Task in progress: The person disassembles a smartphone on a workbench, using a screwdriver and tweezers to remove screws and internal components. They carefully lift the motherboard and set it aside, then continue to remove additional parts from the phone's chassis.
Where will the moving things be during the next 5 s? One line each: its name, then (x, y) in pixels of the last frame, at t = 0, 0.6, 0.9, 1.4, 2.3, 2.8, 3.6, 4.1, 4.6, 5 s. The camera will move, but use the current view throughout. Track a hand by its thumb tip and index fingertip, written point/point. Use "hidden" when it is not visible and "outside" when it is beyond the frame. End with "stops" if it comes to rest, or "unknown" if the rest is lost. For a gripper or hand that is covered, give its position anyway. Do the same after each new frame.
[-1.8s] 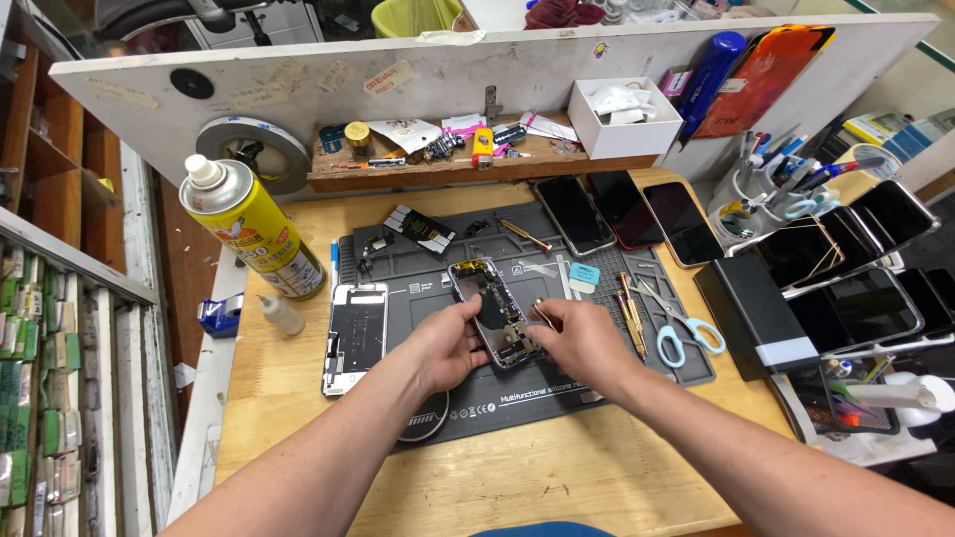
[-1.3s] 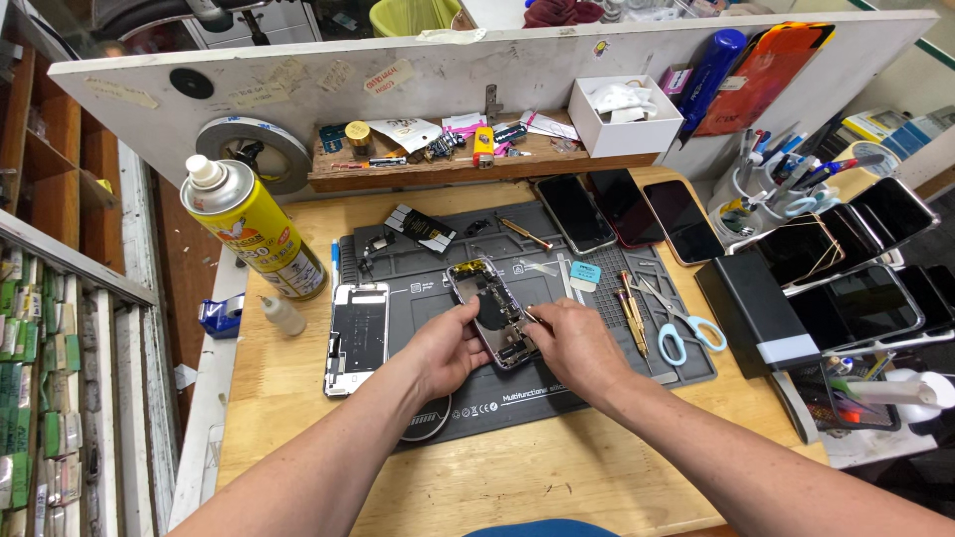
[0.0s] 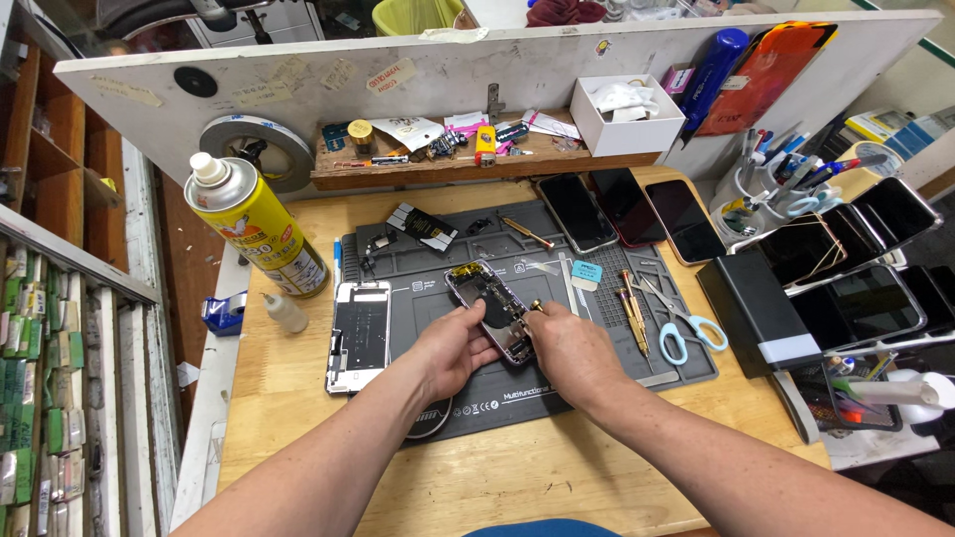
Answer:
opened phone chassis: (494, 312) (504, 333) (500, 330) (511, 340) stops
perforated metal tweezers: hidden (570, 292) (559, 271) (515, 251) (511, 258) (511, 251) (453, 273) (447, 278) (472, 261) (545, 246)
left hand: (478, 301)/(497, 307) (485, 319)/(498, 331) (485, 318)/(476, 351) (474, 275)/(480, 251) (477, 271)/(485, 254) (477, 269)/(483, 251) (415, 308)/(396, 287) (434, 310)/(416, 279) (433, 307)/(417, 285) (457, 307)/(457, 315)
right hand: (539, 331)/(535, 331) (555, 304)/(566, 298) (568, 292)/(571, 284) (521, 255)/(517, 259) (520, 258)/(518, 263) (522, 253)/(522, 252) (463, 271)/(462, 270) (456, 275)/(459, 274) (459, 266)/(472, 268) (538, 265)/(543, 266)

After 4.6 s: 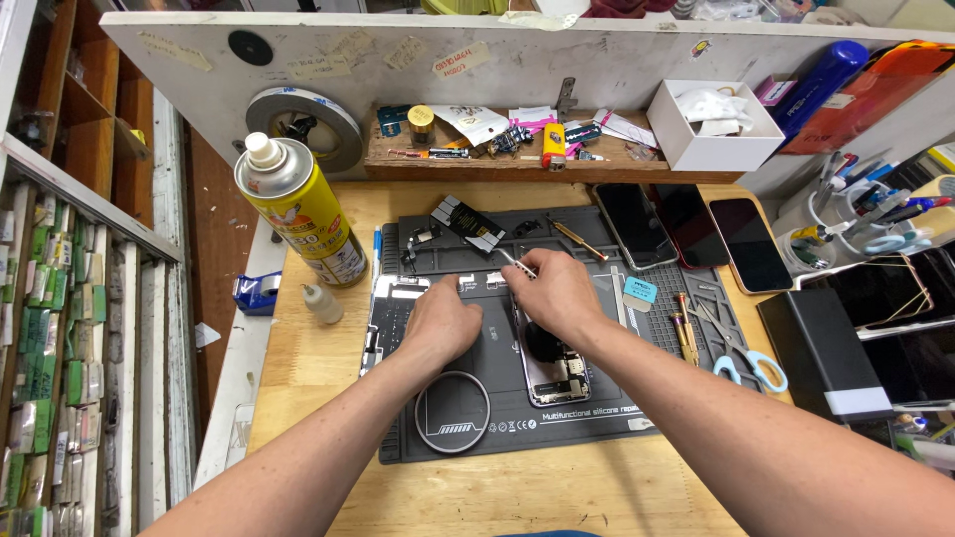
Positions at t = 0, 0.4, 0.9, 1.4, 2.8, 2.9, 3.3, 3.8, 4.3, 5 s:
perforated metal tweezers: (519, 265) (600, 259) (580, 294) (548, 325) (581, 329) (584, 328) (582, 326) (581, 329) (587, 333) (562, 334)
black phone in gray case: (634, 225) (634, 225) (634, 225) (620, 221) (746, 235) (772, 227) (772, 227) hidden hidden hidden
dark red phone: (689, 225) (689, 225) (689, 225) (689, 225) (689, 225) (699, 219) (701, 214) (759, 226) (782, 228) (782, 228)
left hand: (472, 310)/(456, 283) (499, 313)/(497, 321) (576, 300)/(576, 304) (528, 288)/(531, 290) (565, 290)/(561, 298) (569, 290)/(565, 298) (566, 289)/(562, 298) (564, 292)/(563, 300) (572, 296)/(569, 304) (548, 296)/(546, 300)
right hand: (506, 270)/(517, 272) (590, 279)/(593, 279) (578, 308)/(580, 298) (616, 224)/(639, 208) (707, 223)/(747, 209) (669, 226)/(703, 215) (652, 238)/(698, 215) (707, 240)/(761, 220) (703, 261)/(714, 248) (613, 231)/(604, 224)

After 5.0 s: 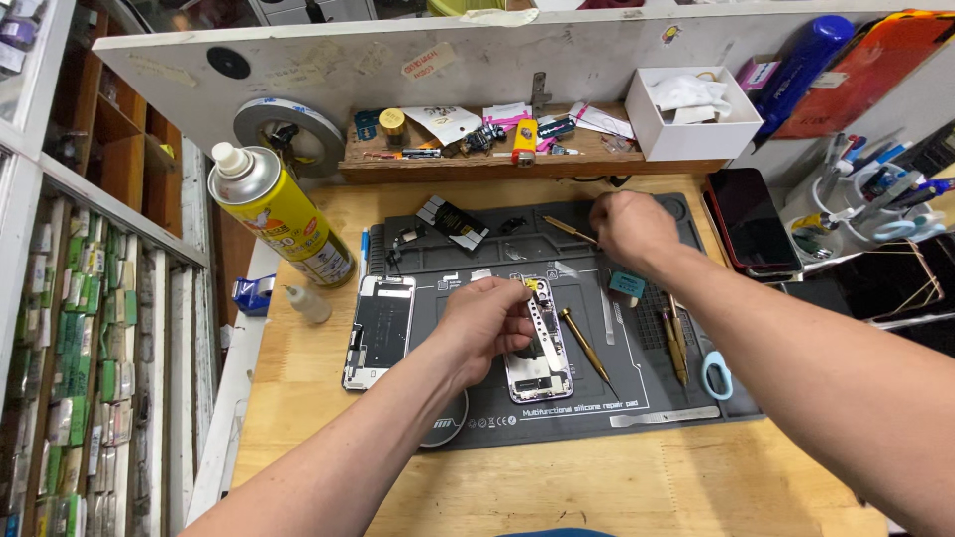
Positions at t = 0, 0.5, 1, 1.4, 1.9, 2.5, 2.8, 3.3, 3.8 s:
gold screwdriver with black cap: (586, 348) (586, 348) (586, 348) (586, 348) (586, 348) (586, 348) (586, 348) (588, 350) (609, 216)
perforated metal tweezers: (542, 330) (534, 324) (557, 323) (547, 325) (526, 322) (527, 322) (528, 322) (524, 323) (520, 322)
copper precision screwdriver: (570, 230) (583, 219) (593, 222) stops
pair of brass screwdrivers: (675, 342) (675, 342) (681, 346) (653, 287) (604, 231) (590, 233) (589, 220) (596, 234) (596, 234)
left hand: (526, 292)/(525, 296) (515, 286)/(513, 289) (547, 286)/(543, 289) (538, 284)/(538, 288) (513, 283)/(513, 287) (515, 281)/(513, 284) (516, 282)/(514, 284) (510, 283)/(510, 287) (503, 284)/(505, 289)
right hand: (600, 223)/(592, 217) (606, 228)/(606, 225) (666, 329)/(692, 333) (662, 260)/(668, 271) (626, 211)/(622, 220) (593, 255)/(601, 240) (605, 222)/(604, 214) (575, 341)/(585, 326) (643, 200)/(630, 207)

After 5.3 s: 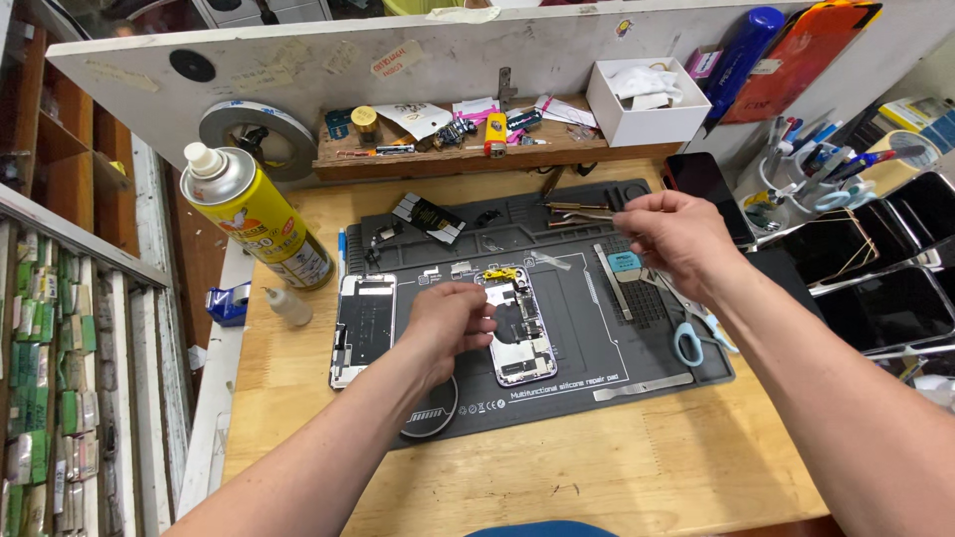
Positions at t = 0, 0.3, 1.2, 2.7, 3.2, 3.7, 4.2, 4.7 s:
opened phone chassis: (518, 325) (518, 325) (518, 325) (547, 291) (542, 292) (539, 293) (541, 284) (535, 286)
perforated metal tweezers: (594, 215) (548, 267) (489, 252) (585, 279) (584, 272) (577, 275) (558, 290) (553, 287)
left hand: (483, 295)/(486, 290) (516, 297)/(511, 278) (473, 282)/(474, 276) (527, 324)/(525, 265) (527, 330)/(515, 275) (534, 330)/(514, 280) (545, 316)/(522, 280) (546, 317)/(521, 280)
right hand: (619, 222)/(627, 217) (549, 257)/(551, 258) (570, 247)/(568, 241) (600, 297)/(597, 276) (587, 283)/(590, 281) (582, 280)/(579, 272) (571, 299)/(571, 290) (562, 297)/(566, 288)

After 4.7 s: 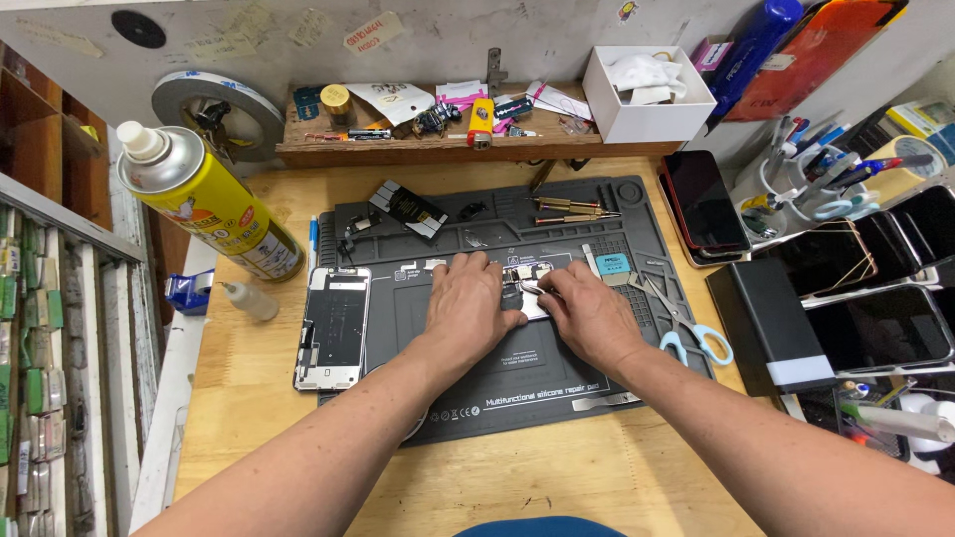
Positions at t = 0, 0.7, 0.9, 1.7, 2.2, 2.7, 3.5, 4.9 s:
perforated metal tweezers: (533, 289) (537, 290) (534, 282) (535, 285) (538, 288) (535, 284) (544, 270) (528, 279)
right hand: (542, 301)/(547, 290) (543, 298)/(544, 287) (542, 293)/(544, 285) (544, 297)/(547, 289) (545, 294)/(546, 289) (545, 293)/(548, 289) (550, 281)/(551, 267) (535, 283)/(532, 293)

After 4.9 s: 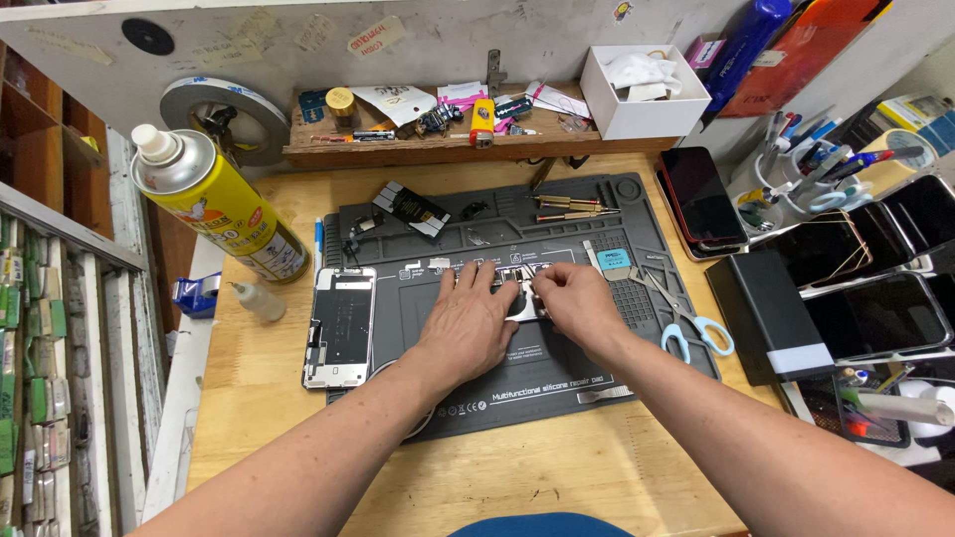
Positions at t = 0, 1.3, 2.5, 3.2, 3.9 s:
perforated metal tweezers: (528, 274) (521, 273) (618, 260) (622, 275) (627, 292)
flat metal pry tool: (592, 257) (592, 257) (592, 257) (570, 278) (511, 283)
left hand: (514, 328)/(510, 289) (513, 322)/(493, 267) (519, 327)/(496, 273) (518, 325)/(496, 268) (516, 322)/(493, 280)
right hand: (535, 279)/(532, 288) (525, 281)/(529, 280) (611, 266)/(632, 249) (565, 270)/(558, 253) (523, 292)/(518, 276)

